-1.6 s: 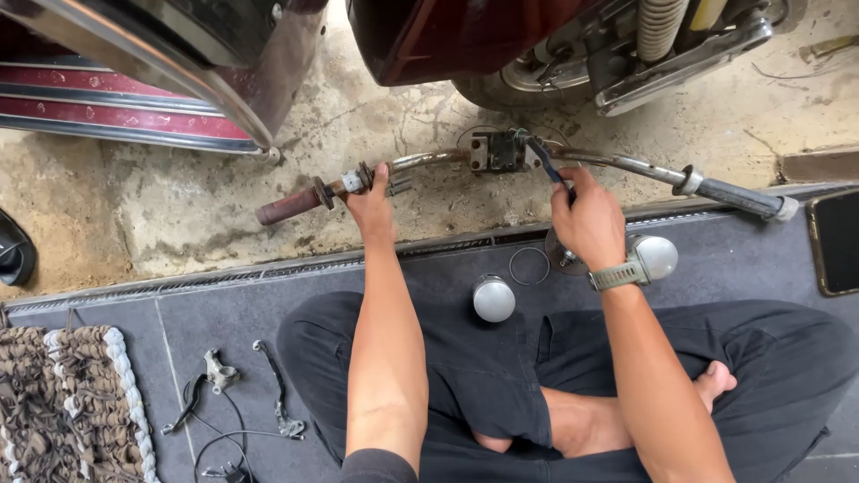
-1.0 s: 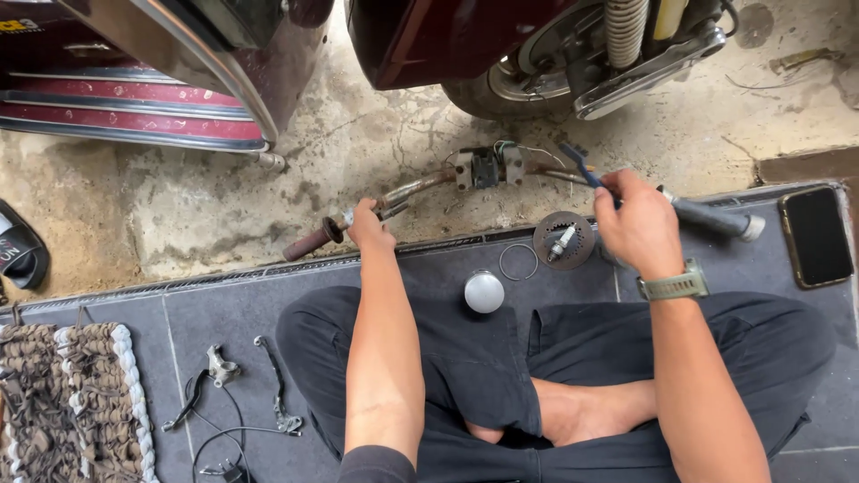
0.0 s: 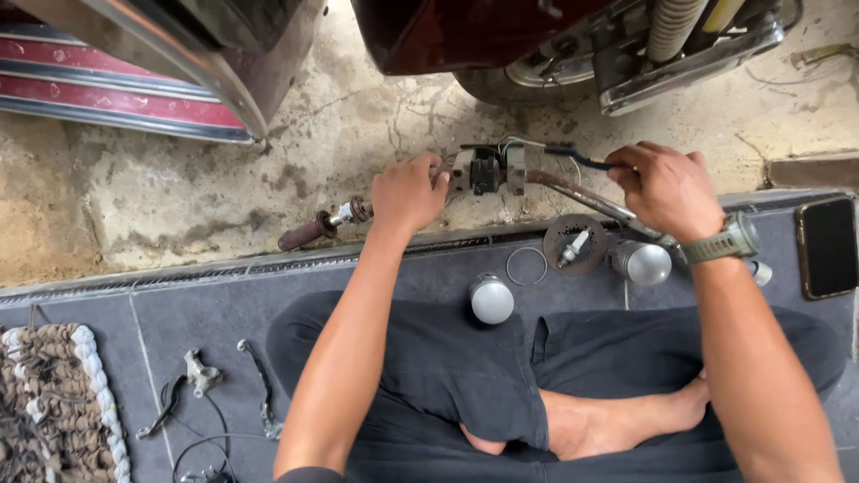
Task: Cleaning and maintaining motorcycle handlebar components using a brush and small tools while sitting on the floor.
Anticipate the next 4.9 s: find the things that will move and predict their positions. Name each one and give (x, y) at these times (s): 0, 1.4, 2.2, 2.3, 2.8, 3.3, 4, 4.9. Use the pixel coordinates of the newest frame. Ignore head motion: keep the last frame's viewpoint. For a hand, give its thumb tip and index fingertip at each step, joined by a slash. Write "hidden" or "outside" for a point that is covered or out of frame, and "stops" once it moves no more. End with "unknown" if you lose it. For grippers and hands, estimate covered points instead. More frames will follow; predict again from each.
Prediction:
small blue-handled wire brush: (591, 161) (538, 158) (589, 164) (604, 177) (601, 181) (605, 181) (587, 169) (556, 176)
left hand: (442, 176)/(431, 166) (434, 196)/(437, 180) (451, 184)/(440, 169) (445, 191)/(437, 171) (430, 188)/(433, 192) (438, 182)/(439, 184) stops
right hand: (618, 171)/(612, 169) (564, 161)/(560, 165) (619, 167)/(616, 167) (634, 165)/(632, 169) (628, 166)/(638, 177) (621, 169)/(656, 172) (612, 158)/(629, 173) (573, 181)/(568, 175)

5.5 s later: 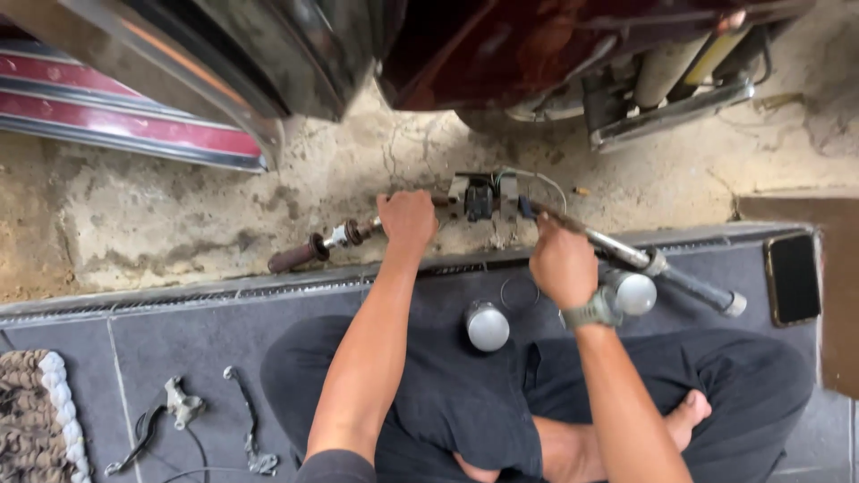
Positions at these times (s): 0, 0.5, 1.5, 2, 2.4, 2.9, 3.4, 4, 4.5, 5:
small blue-handled wire brush: (536, 211) (532, 211) (532, 214) (545, 207) (548, 210) (528, 215) (537, 216) (557, 220) (531, 206) (554, 219)
right hand: (546, 233)/(541, 217) (541, 221)/(538, 211) (548, 239)/(544, 220) (560, 225)/(552, 206) (559, 238)/(559, 212) (530, 246)/(532, 217) (535, 252)/(538, 221) (569, 246)/(564, 223) (544, 229)/(541, 205) (556, 253)/(559, 226)

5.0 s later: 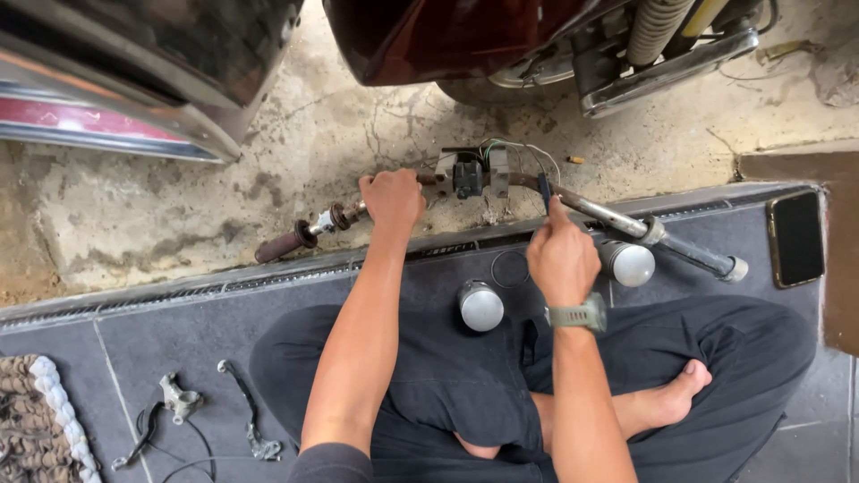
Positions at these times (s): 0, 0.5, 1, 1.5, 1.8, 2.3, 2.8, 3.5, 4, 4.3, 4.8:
small blue-handled wire brush: (546, 195) (530, 192) (528, 196) (519, 191) (537, 182) (522, 193) (534, 186) (522, 191) (526, 184) (521, 188) (519, 188)
left hand: (416, 183)/(408, 185) (416, 187)/(408, 187) (416, 184)/(409, 184) (415, 186)/(407, 188) (415, 185)/(408, 188) (377, 145)/(376, 146) (407, 176)/(400, 177) (404, 191)/(405, 198) stops
right hand: (549, 230)/(551, 201) (534, 222)/(534, 195) (528, 226)/(531, 200) (533, 218)/(528, 193) (544, 207)/(546, 185) (535, 221)/(531, 196) (541, 214)/(542, 191) (532, 222)/(529, 196) (533, 214)/(533, 188) stops

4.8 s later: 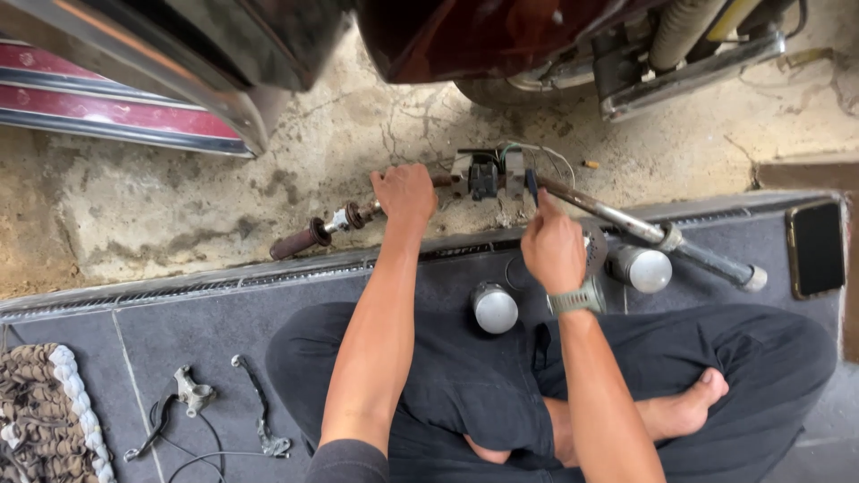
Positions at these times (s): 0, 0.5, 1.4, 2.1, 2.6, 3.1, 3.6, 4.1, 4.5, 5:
right hand: (543, 216)/(542, 193) (544, 198)/(543, 177) (545, 218)/(543, 195) (544, 206)/(544, 186) (546, 217)/(545, 196) (541, 198)/(541, 178) (546, 220)/(545, 200) (543, 207)/(544, 186) (543, 200)/(544, 181) (544, 215)/(542, 194)

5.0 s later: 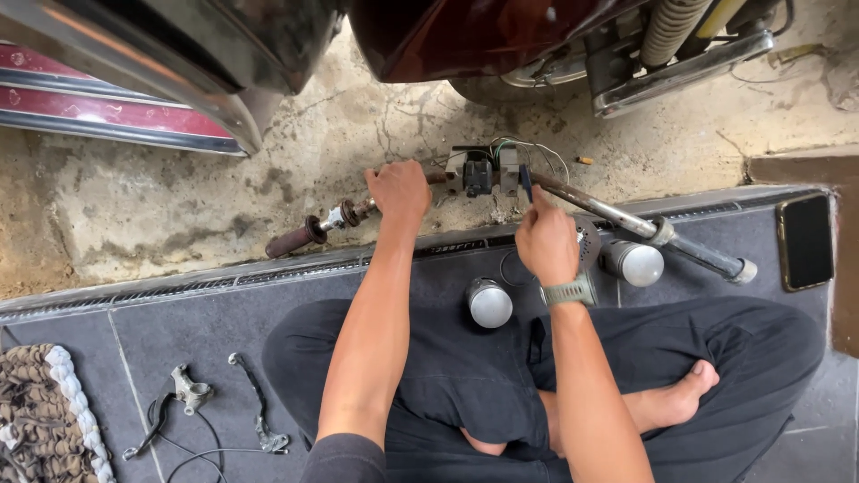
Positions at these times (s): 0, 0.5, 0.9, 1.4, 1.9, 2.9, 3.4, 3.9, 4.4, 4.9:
right hand: (539, 210)/(537, 190) (538, 211)/(535, 189) (536, 201)/(537, 180) (535, 189)/(536, 170) (536, 205)/(537, 183) stops

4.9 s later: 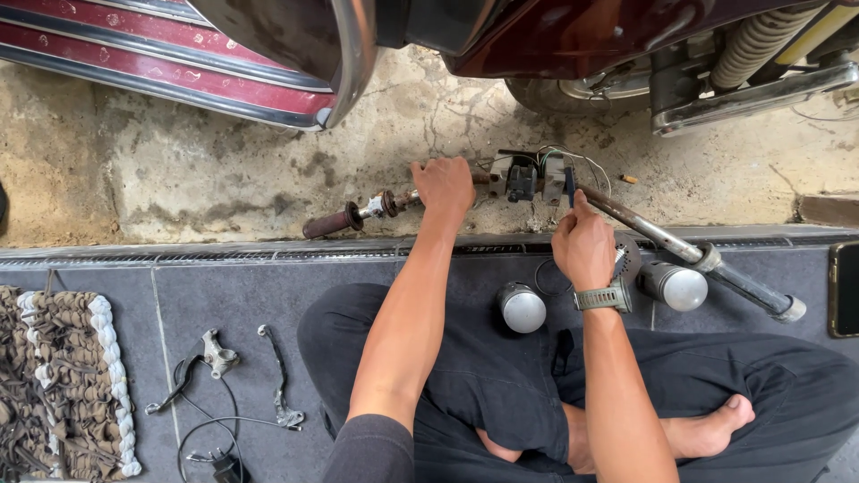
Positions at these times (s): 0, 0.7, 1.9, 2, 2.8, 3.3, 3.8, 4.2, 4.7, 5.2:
rusty motorcycle handlebar: (523, 178) (524, 179) (541, 208) (542, 227) (680, 444) stops
small blue-handled wire brush: (572, 189) (574, 191) (618, 199) (635, 209) (739, 287) (784, 325) (815, 313) (741, 313) (749, 296) (742, 293)
spark plug: hidden hidden hidden (622, 247) (622, 247) (622, 247) (622, 247) (620, 252) (641, 282) (674, 328)
left hand: (453, 184)/(454, 190) (453, 183)/(452, 188) (479, 176)/(467, 173) (481, 182)/(468, 176) (481, 199)/(553, 193) (569, 216)/(572, 189) (633, 285)/(589, 248) (649, 294)/(633, 244) (631, 273)/(629, 233) (580, 252)/(552, 232)
right hand: (576, 215)/(580, 194) (582, 215)/(583, 193) (624, 215)/(625, 196) (652, 226)/(644, 202) (748, 318)/(746, 284) (801, 367)/(796, 327) (808, 342)/(796, 329) (727, 339)/(743, 341) (735, 320)/(739, 324) (724, 321)/(726, 311)

